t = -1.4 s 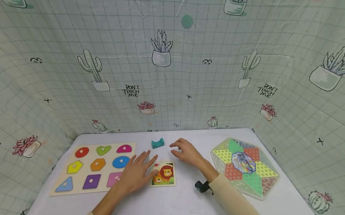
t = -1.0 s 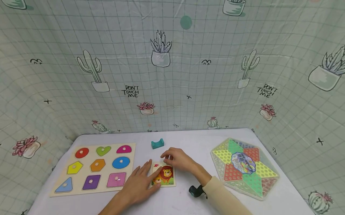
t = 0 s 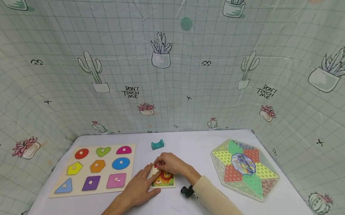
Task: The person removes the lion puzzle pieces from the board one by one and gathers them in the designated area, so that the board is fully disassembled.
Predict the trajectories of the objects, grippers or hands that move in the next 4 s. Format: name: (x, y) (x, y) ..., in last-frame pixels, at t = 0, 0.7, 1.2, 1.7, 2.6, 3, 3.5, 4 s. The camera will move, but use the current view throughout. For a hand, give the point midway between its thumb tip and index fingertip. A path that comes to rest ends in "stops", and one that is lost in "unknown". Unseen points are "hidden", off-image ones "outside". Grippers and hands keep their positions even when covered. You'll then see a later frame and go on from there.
cream corner puzzle piece with red ladybug: (155, 167) (156, 166) (156, 166) (156, 166) (156, 166) (157, 165) (157, 164) (161, 163)
right hand: (158, 166) (157, 164) (157, 165) (157, 165) (156, 163) (156, 163) (155, 164) (162, 159)

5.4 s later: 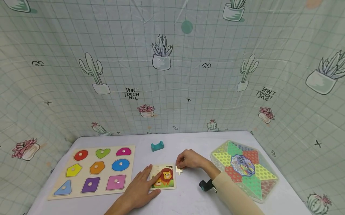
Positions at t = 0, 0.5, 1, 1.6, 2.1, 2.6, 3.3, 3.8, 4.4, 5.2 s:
right hand: (179, 165) (179, 166) (179, 165) (179, 165) (179, 165) (174, 163) (163, 167) stops

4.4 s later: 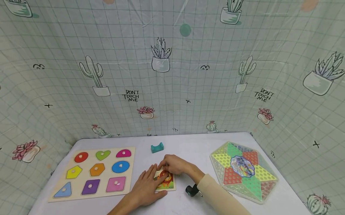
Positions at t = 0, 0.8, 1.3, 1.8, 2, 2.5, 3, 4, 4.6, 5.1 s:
right hand: (162, 168) (163, 167) (162, 166) (162, 166) (162, 167) (162, 167) (162, 167) (162, 168) (162, 165) (168, 164)

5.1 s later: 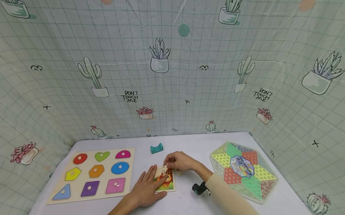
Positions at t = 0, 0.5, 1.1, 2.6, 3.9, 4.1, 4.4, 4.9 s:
cream edge puzzle piece with a bit of mane: (166, 168) (182, 169) (188, 171) stops
right hand: (168, 165) (183, 165) (187, 167) (186, 167) (186, 167) (185, 166) (180, 166) (170, 173)

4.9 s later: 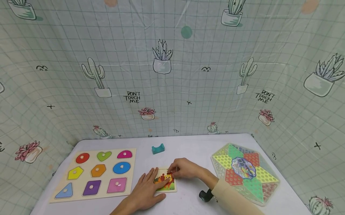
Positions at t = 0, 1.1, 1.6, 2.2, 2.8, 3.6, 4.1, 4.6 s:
corner puzzle piece with mane and dark leaves: (170, 172) (171, 172) (171, 170) (170, 170) (170, 170) (176, 167) (193, 167) (197, 172)
right hand: (172, 173) (170, 174) (169, 171) (169, 169) (170, 168) (176, 164) (192, 163) (198, 167)

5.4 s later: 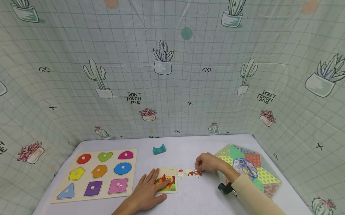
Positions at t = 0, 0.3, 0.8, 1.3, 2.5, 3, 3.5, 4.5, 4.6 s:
right hand: (199, 169) (199, 168) (198, 169) (198, 169) (177, 170) (162, 177) stops

